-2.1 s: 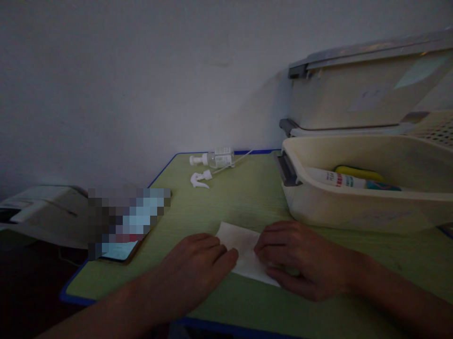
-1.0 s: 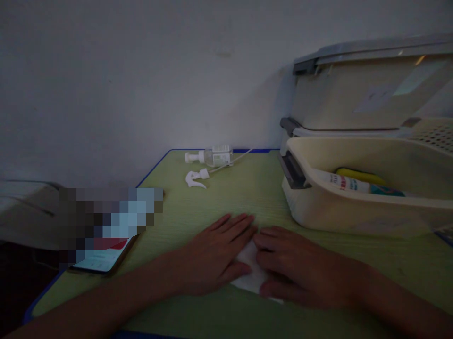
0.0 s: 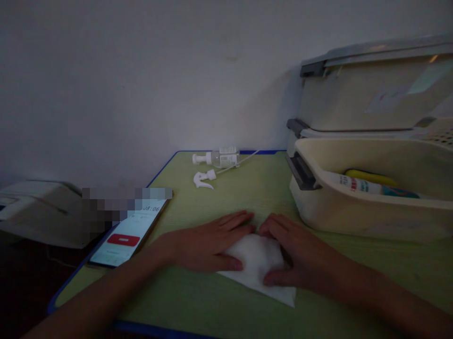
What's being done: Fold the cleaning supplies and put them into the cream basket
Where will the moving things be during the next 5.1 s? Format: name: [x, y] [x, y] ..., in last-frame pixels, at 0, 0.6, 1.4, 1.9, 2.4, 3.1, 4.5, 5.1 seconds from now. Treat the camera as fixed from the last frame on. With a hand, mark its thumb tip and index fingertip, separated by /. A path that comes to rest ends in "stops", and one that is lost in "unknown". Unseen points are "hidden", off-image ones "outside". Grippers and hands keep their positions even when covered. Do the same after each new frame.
white cleaning wipe: [256, 266] [254, 263] [260, 252] [257, 250] [257, 245] stops
left hand: [244, 270]/[257, 231] [241, 277]/[251, 220] [245, 263]/[246, 234] [243, 231]/[241, 237] [239, 230]/[243, 241] [231, 232]/[243, 245] [246, 233]/[244, 240] [235, 236]/[239, 221]
right hand: [267, 282]/[263, 246] [265, 278]/[253, 237] [273, 269]/[264, 248] [283, 247]/[276, 252] [272, 242]/[274, 246] [284, 244]/[275, 248] [269, 234]/[266, 241] [271, 235]/[262, 225]

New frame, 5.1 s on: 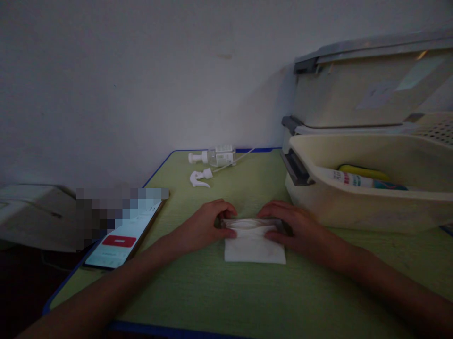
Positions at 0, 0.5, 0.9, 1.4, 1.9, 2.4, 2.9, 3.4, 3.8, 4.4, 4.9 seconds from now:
white cleaning wipe: [253, 241] [253, 242] [254, 243] [254, 252] [257, 255] [255, 257] [251, 258] [251, 258] [255, 258] [259, 234] [255, 236]
left hand: [232, 233]/[236, 219] [234, 234]/[234, 224] [231, 238]/[236, 232] [241, 241]/[238, 246] [250, 258]/[238, 263] [238, 253]/[240, 264] [241, 261]/[237, 269] [238, 267]/[237, 259] [235, 270]/[240, 246] [238, 234]/[242, 228] [237, 236]/[243, 230]
right hand: [268, 231]/[259, 221] [268, 234]/[256, 222] [271, 238]/[254, 226] [264, 238]/[261, 244] [263, 267]/[271, 270] [266, 271]/[271, 275] [286, 271]/[260, 271] [271, 258]/[264, 268] [273, 263]/[261, 244] [278, 236]/[267, 234] [274, 238]/[266, 239]

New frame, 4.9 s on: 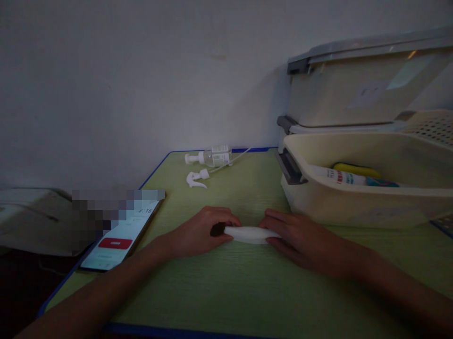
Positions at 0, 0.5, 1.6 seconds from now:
white cleaning wipe: [251, 234] [250, 236] [257, 242]
left hand: [233, 235]/[239, 229] [233, 242]/[242, 238] [243, 245]/[237, 242]
right hand: [270, 236]/[262, 237] [265, 242]/[262, 237] [271, 248]/[274, 243]

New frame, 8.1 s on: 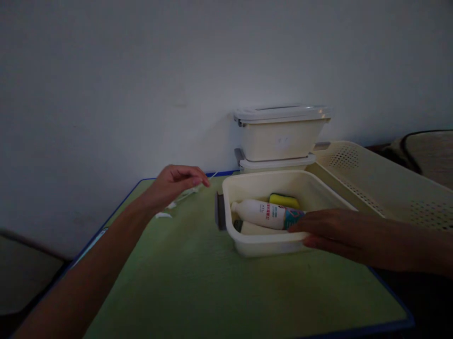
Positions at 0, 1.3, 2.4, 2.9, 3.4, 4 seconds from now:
white trigger spray head with tube: [168, 209] [171, 202] hidden [171, 198] [190, 202] [257, 198]
left hand: [205, 181]/[207, 185] [173, 206]/[170, 198] unknown

